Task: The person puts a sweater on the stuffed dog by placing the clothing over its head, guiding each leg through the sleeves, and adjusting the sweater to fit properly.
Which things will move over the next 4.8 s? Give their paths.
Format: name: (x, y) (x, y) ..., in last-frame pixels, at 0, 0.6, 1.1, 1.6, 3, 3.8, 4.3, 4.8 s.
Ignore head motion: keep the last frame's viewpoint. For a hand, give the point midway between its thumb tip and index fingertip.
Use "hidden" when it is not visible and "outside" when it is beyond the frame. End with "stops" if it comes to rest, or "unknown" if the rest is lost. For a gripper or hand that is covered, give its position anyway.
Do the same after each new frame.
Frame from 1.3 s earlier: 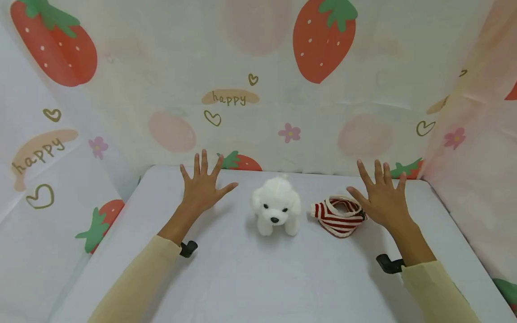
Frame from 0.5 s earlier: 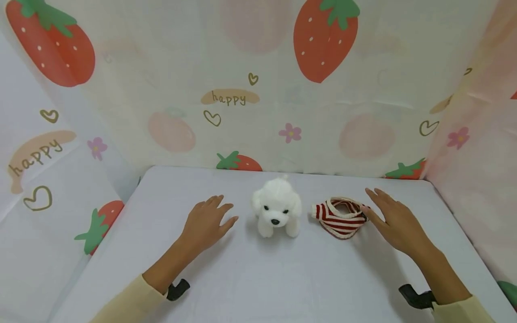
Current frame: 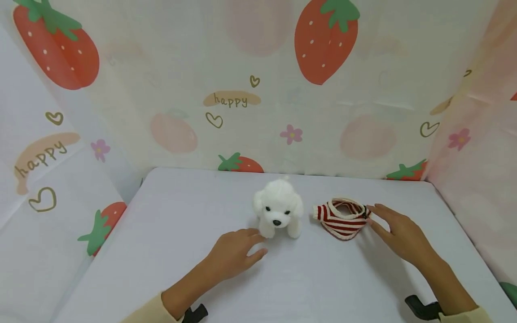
red and white striped sweater: (343, 219) (343, 219) (343, 219) (345, 220) (350, 215) (282, 197) stops
left hand: (263, 241) (313, 246) (326, 227) (326, 214) (322, 203) (260, 182) stops
right hand: (357, 211) (352, 214) (347, 210) (351, 210) (359, 198) (294, 183) (288, 178) (303, 198)

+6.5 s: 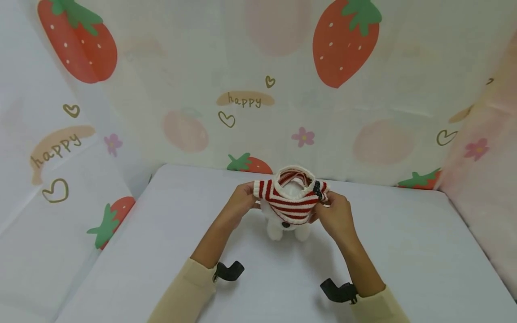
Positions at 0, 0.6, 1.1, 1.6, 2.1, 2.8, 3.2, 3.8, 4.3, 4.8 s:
red and white striped sweater: (292, 198) (294, 201) (293, 204) (290, 207) (290, 204) (291, 206) (292, 213) (293, 222) (292, 222) (291, 217)
left hand: (265, 187) (271, 192) (262, 196) (264, 199) (266, 212) (280, 217) (282, 221) (276, 218) (273, 219) (250, 225)
right hand: (306, 199) (306, 203) (307, 201) (308, 216) (310, 224) (293, 220) (291, 238) (293, 244) (293, 242) (315, 227)

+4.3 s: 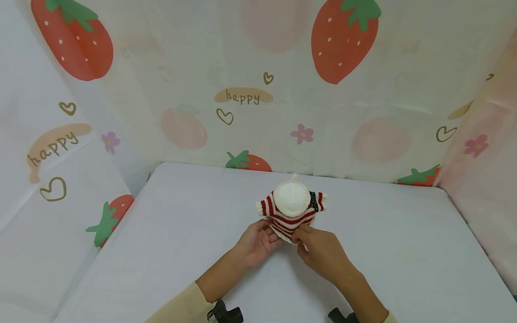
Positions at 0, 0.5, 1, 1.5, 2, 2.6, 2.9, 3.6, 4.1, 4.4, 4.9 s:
red and white striped sweater: (291, 220) (290, 215) (290, 215) (292, 219) (292, 224) (291, 225) (292, 226) (295, 228) (292, 231) (292, 231) (292, 227)
left hand: (272, 216) (249, 223) (260, 184) (285, 191) (284, 197) (281, 194) (279, 195) (276, 197) (274, 200) stops
right hand: (292, 239) (314, 224) (311, 186) (294, 191) (295, 198) (297, 196) (299, 197) (304, 204) (302, 206) stops

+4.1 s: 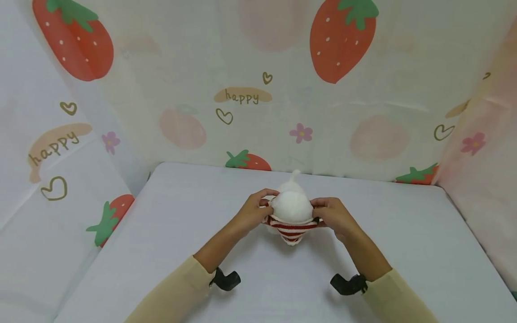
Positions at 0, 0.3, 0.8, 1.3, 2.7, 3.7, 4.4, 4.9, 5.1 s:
red and white striped sweater: (292, 230) (291, 229) (291, 225) (292, 233) (290, 228) (290, 228) (290, 225) (290, 220) (290, 219)
left hand: (273, 199) (272, 199) (273, 202) (276, 208) (292, 237) (262, 201) (266, 195) stops
right hand: (301, 205) (298, 204) (299, 207) (296, 214) (284, 192) (306, 194) stops

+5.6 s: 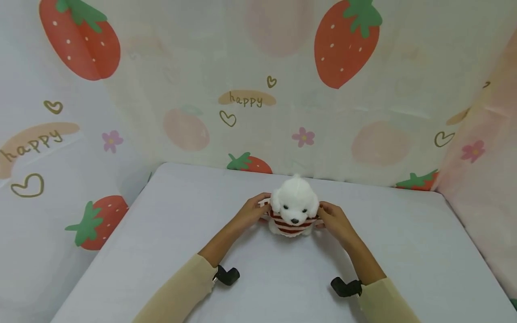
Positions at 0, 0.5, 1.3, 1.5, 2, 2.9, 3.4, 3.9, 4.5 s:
white stuffed dog: (294, 207) (296, 208) (303, 229) (306, 229) (306, 228) (300, 229) stops
red and white striped sweater: (292, 226) (296, 215) (302, 212) (306, 210) (307, 208) (302, 208) stops
left hand: (271, 198) (274, 199) (276, 208) (279, 211) (280, 210) (283, 206) (283, 203) (281, 203) (280, 206)
right hand: (305, 202) (307, 200) (315, 217) (316, 217) (316, 214) (309, 214) (312, 214) (303, 204) (290, 207)

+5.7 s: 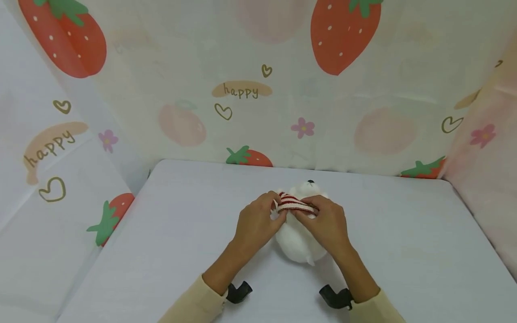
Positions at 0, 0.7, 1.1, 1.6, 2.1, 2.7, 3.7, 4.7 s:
red and white striped sweater: (295, 204) (300, 206) (301, 206) (298, 209) (297, 209) (298, 213) (298, 216) (301, 218)
left hand: (279, 205) (288, 208) (300, 217) (277, 198) (278, 204) (283, 207) (281, 207) (288, 213)
right hand: (292, 204) (294, 205) (300, 206) (300, 205) (296, 202) (295, 206) (293, 209) (298, 212)

